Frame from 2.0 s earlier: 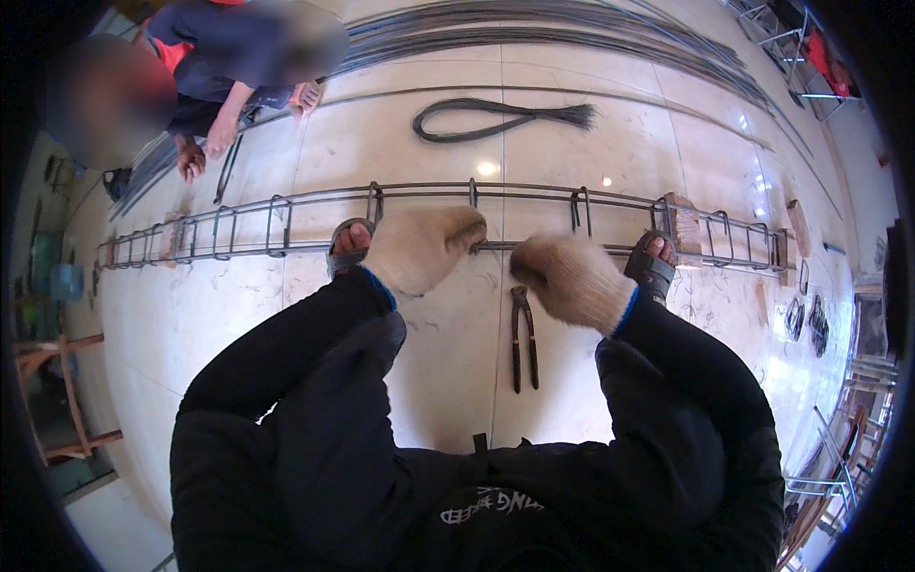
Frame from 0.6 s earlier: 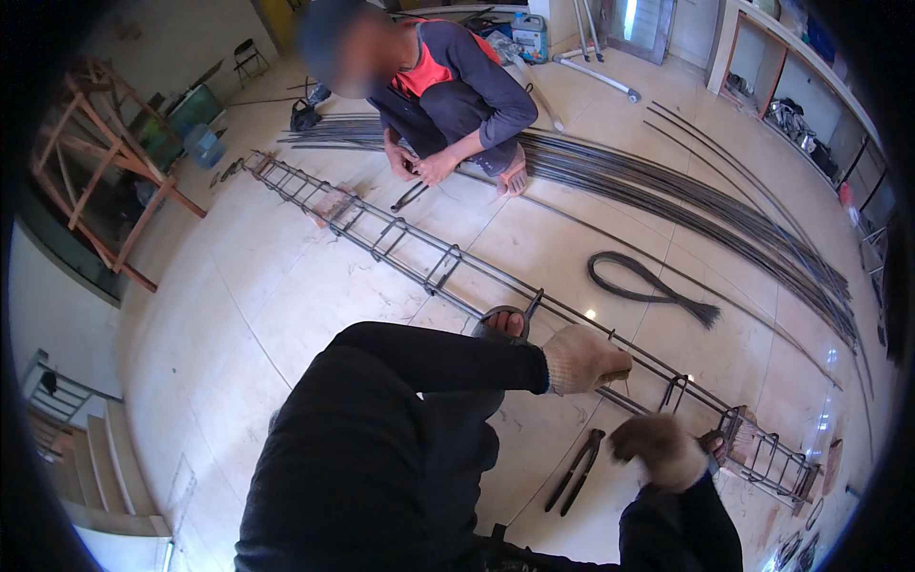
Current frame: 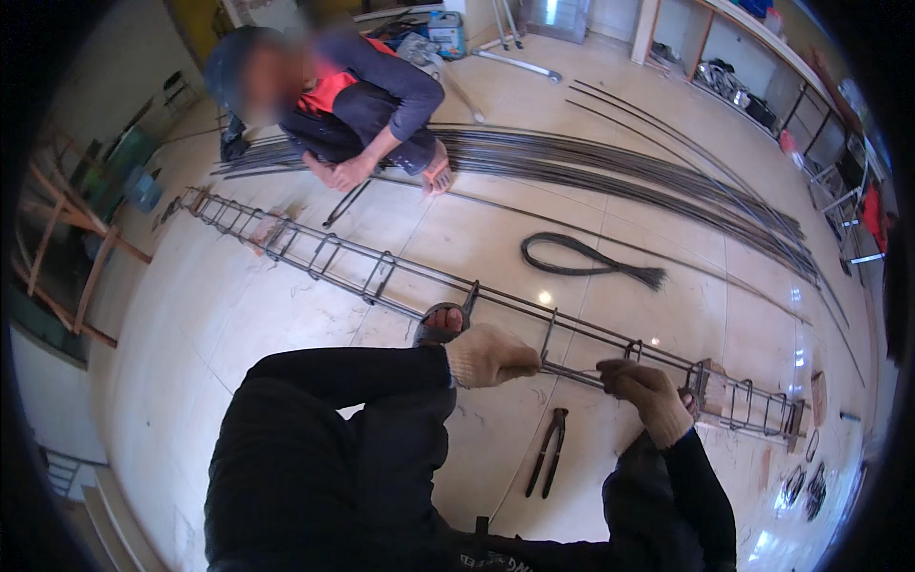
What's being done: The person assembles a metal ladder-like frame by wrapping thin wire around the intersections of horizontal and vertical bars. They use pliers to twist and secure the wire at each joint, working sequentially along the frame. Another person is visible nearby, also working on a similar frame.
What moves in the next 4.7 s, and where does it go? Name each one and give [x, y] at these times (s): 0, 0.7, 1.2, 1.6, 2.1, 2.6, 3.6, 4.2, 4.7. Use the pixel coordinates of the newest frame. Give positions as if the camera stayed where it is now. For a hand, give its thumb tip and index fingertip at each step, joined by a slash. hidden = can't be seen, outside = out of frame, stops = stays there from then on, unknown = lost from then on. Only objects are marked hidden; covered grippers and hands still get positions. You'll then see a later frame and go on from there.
short piece of thin tie wire: [560, 375] [605, 384] [633, 448] [530, 457] [637, 440] [596, 438] [605, 389] [613, 396] [615, 398]
left hand: [527, 376]/[529, 370] [606, 370]/[609, 386] [653, 440]/[644, 466] [563, 462]/[552, 480] [635, 423]/[621, 422] [630, 378]/[608, 388] [628, 373]/[636, 360] [630, 381]/[627, 376] [633, 381]/[626, 374]
right hand: [617, 383]/[607, 388] [671, 355]/[662, 332] [660, 428]/[657, 406] [559, 453]/[547, 439] [660, 424]/[651, 421] [620, 425]/[612, 426] [609, 390]/[608, 391] [620, 397]/[607, 398] [613, 407]/[600, 410]

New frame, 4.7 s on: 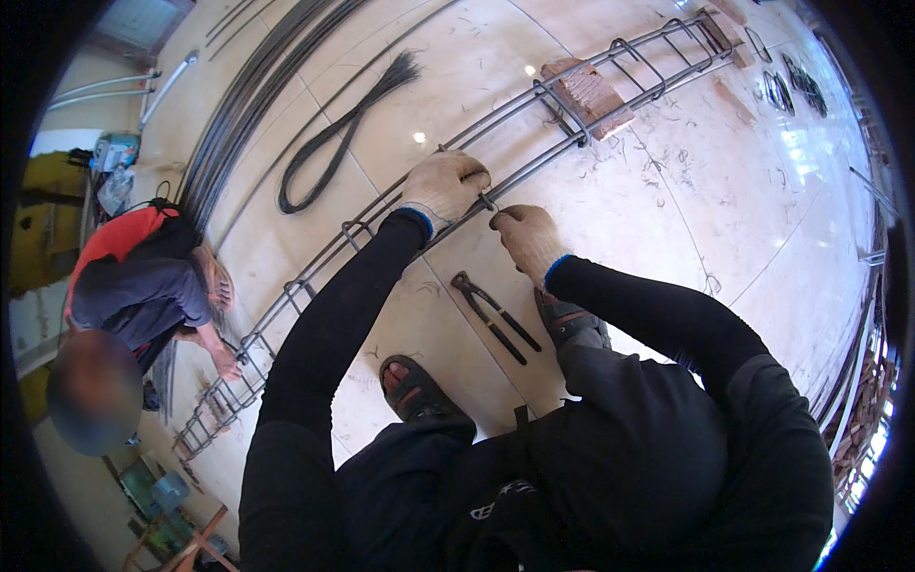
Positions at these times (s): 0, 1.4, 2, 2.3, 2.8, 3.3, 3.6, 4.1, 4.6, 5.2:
short piece of thin tie wire: [492, 207] [479, 211] [487, 204] [488, 203] [482, 202] [471, 209] stops
left hand: [485, 178]/[478, 175] [483, 189]/[481, 184] [479, 186]/[473, 188] [480, 191]/[475, 191] [468, 187]/[469, 191] [465, 190]/[468, 193] [464, 190]/[469, 193] [466, 190]/[467, 193] [467, 185]/[470, 192] [470, 184]/[472, 192]
right hand: [498, 219]/[495, 230] [479, 236]/[481, 212] [499, 214]/[496, 195] [499, 215]/[498, 197] [492, 215]/[489, 192] [472, 232]/[463, 231] [460, 214]/[452, 217] [475, 221]/[465, 227] [458, 212]/[449, 218] [474, 223]/[473, 230]

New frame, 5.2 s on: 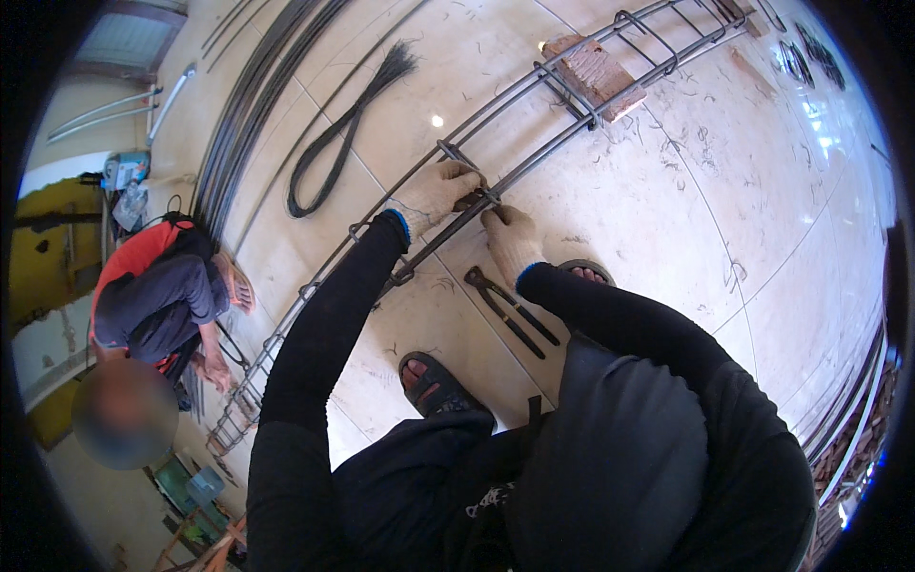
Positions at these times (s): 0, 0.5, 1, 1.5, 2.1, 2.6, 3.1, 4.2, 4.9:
short piece of thin tie wire: [488, 202] [502, 214] [511, 211] [518, 221] [526, 219] [520, 204] [511, 199] [517, 204] [510, 198]
left hand: [479, 175]/[482, 183] [495, 209]/[477, 180] [484, 208]/[489, 188] [480, 219]/[503, 195] [504, 223]/[509, 224] [510, 207]/[513, 225] [500, 198]/[499, 207] [501, 202]/[513, 218] [500, 197]/[503, 211]
right hand: [487, 214]/[486, 221] [509, 221]/[501, 223] [511, 223]/[501, 227] [517, 225]/[515, 224] [517, 197]/[519, 197] [516, 192]/[518, 188] [507, 206]/[513, 204] [521, 189]/[515, 204] [518, 203]/[517, 198]

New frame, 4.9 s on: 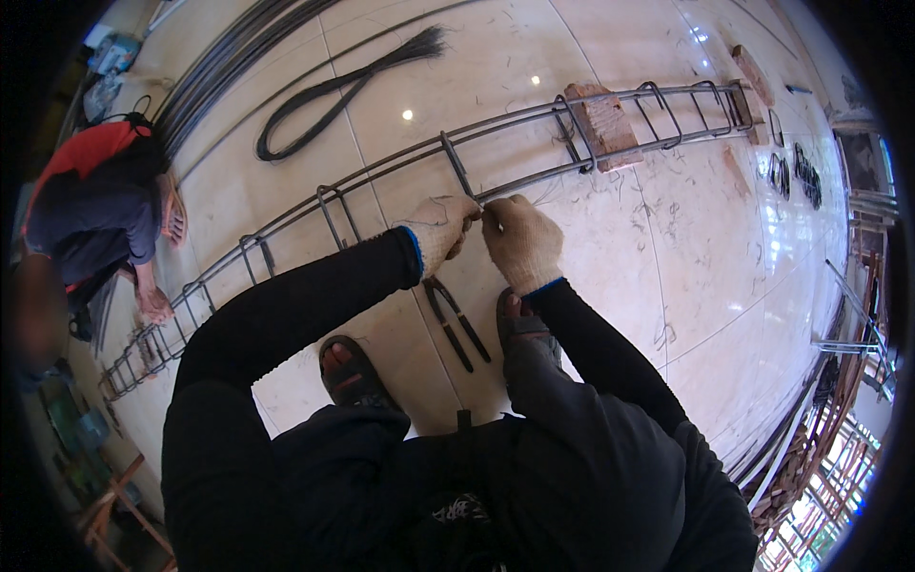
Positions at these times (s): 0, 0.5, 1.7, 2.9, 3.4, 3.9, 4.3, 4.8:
black-handled pincer pliers: [453, 319] [453, 319] [462, 321] [523, 239] [519, 227] [512, 231] [517, 223] [523, 235]
short piece of thin tie wire: [480, 209] [476, 239] [490, 232] [496, 238] [501, 235] [496, 232] [492, 228] [498, 234]
left hand: [476, 205]/[474, 219] [496, 177]/[482, 181] [467, 301]/[466, 304] [489, 221]/[492, 241] [497, 224]/[497, 239] [489, 232]/[485, 233] [478, 218]/[457, 154] [488, 211]/[465, 150]
right hand: [491, 216]/[490, 211] [469, 261]/[473, 253] [475, 327]/[458, 311] [553, 282]/[551, 255] [553, 253]/[553, 237] [542, 256]/[549, 232] [551, 245]/[557, 229] [550, 255]/[559, 251]

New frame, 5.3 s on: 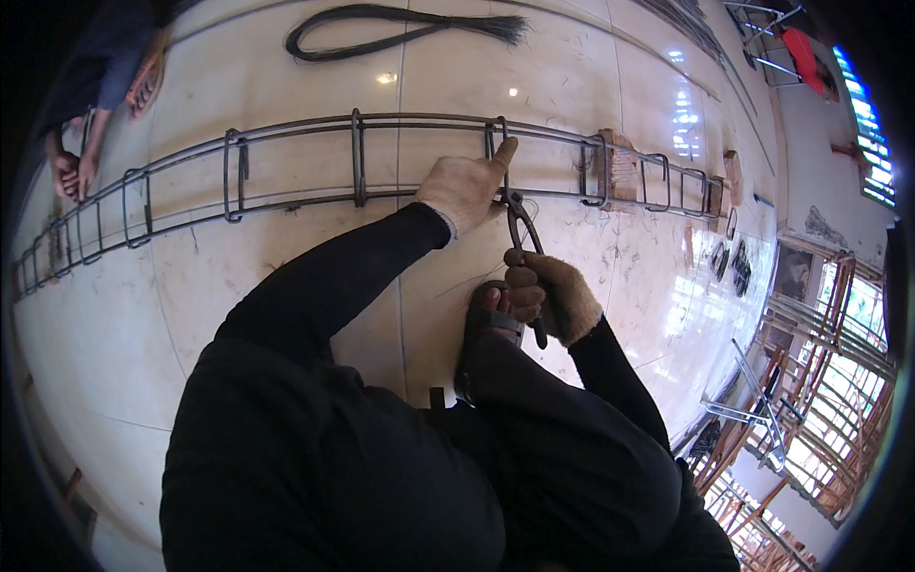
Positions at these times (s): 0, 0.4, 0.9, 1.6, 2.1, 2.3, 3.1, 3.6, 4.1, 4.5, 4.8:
black-handled pincer pliers: [529, 257] [546, 253] [547, 251] [550, 254] [557, 238] [549, 244] [583, 272] [544, 265] [528, 268] [489, 282] [456, 276]
short piece of thin tie wire: [509, 209] [507, 205] [504, 205] [512, 204] [502, 198] [502, 199] [516, 202] [504, 198] [492, 196] [467, 250] [446, 228]
left hand: [500, 204]/[504, 140] [500, 203]/[505, 151] [503, 206]/[505, 175] [549, 215]/[551, 235] [499, 218]/[506, 244] [544, 216]/[552, 243] [536, 221]/[540, 265] [549, 232]/[537, 263] [542, 257]/[538, 273] [472, 291]/[460, 306] [427, 260]/[422, 285]
right hand: [530, 253]/[521, 260] [547, 253]/[536, 252] [545, 247]/[534, 264] [532, 273]/[556, 277] [561, 257]/[566, 270] [557, 247]/[537, 266] [560, 275]/[539, 285] [526, 305]/[554, 282] [528, 316]/[507, 305] [497, 308]/[487, 291] [455, 307]/[453, 283]

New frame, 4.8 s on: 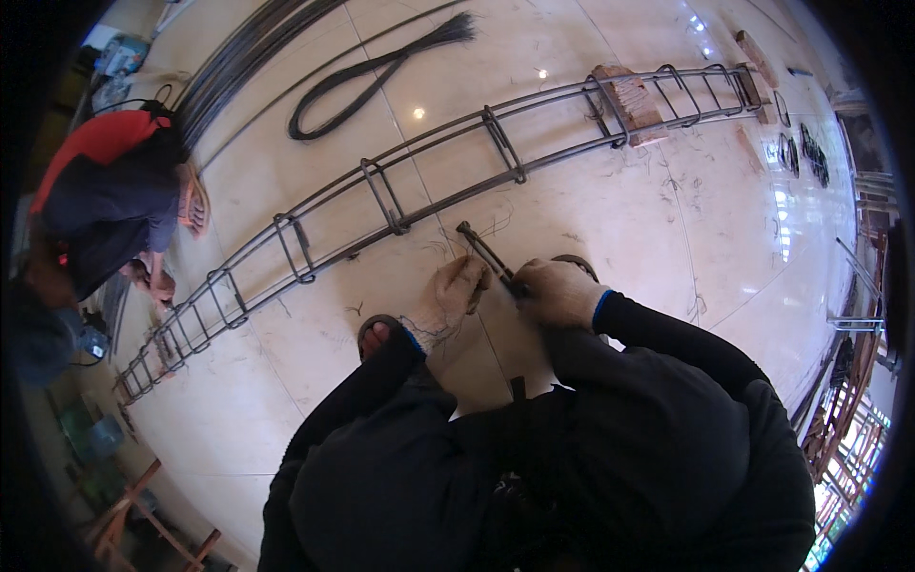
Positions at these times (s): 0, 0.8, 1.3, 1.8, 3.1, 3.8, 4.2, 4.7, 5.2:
black-handled pincer pliers: [497, 265] [481, 292] stops
short piece of thin tie wire: [495, 225] [464, 254] [486, 258] [490, 257] [491, 270] [479, 262] [478, 256] [488, 233] [504, 256]
left hand: [477, 259]/[485, 283] [491, 312]/[490, 309] [465, 269]/[468, 256] [480, 267]/[478, 257] [475, 262]/[472, 255] [474, 260]/[475, 259] [469, 253]/[487, 267] [474, 242]/[473, 247] [490, 268]/[493, 261]
right hand: [526, 294]/[520, 273] [481, 283]/[462, 266] [472, 283]/[467, 296] [482, 297]/[482, 307] [496, 250]/[486, 231] [488, 256]/[482, 245] [492, 255]/[486, 247] [504, 231]/[498, 232] [520, 257]/[516, 255]

